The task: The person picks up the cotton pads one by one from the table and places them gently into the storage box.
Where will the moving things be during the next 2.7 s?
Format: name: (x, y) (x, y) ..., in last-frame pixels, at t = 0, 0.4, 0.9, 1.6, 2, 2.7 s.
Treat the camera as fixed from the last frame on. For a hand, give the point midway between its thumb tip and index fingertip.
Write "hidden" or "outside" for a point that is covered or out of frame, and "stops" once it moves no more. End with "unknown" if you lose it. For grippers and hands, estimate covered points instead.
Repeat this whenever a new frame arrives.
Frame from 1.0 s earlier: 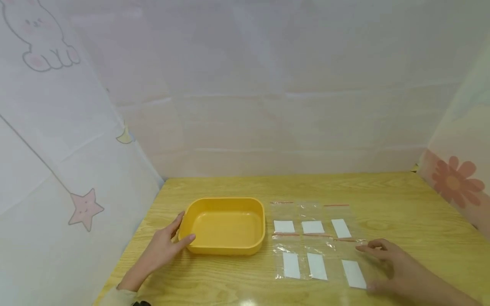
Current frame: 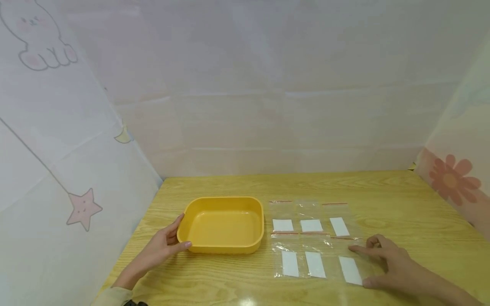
cotton pad in clear zip bag: (351, 265) (355, 265) (354, 264) (355, 259) (354, 256) (298, 212)
right hand: (360, 266) (362, 271) (364, 270) (362, 262) (363, 257) (307, 211)

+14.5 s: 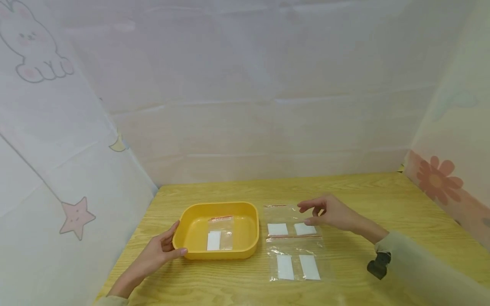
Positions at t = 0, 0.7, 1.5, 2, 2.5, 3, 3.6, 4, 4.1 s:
cotton pad in clear zip bag: (304, 224) (304, 224) (306, 221) (307, 219) (306, 217) (307, 216) (300, 208) (275, 204) (271, 204)
right hand: (307, 214) (319, 222) (319, 223) (318, 223) (317, 219) (315, 217) (307, 208) (282, 205) (277, 206)

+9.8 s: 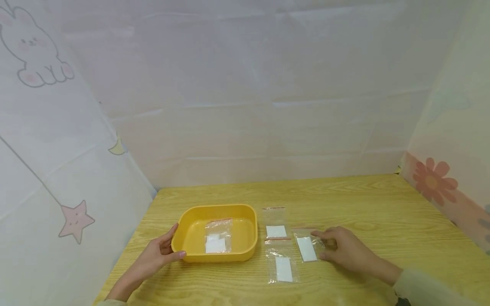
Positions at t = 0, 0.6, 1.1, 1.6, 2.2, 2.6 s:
cotton pad in clear zip bag: (309, 246) (311, 243) (310, 242) (303, 230) (265, 212) (239, 215)
right hand: (320, 248) (318, 242) (318, 243) (310, 229) (271, 212) (243, 213)

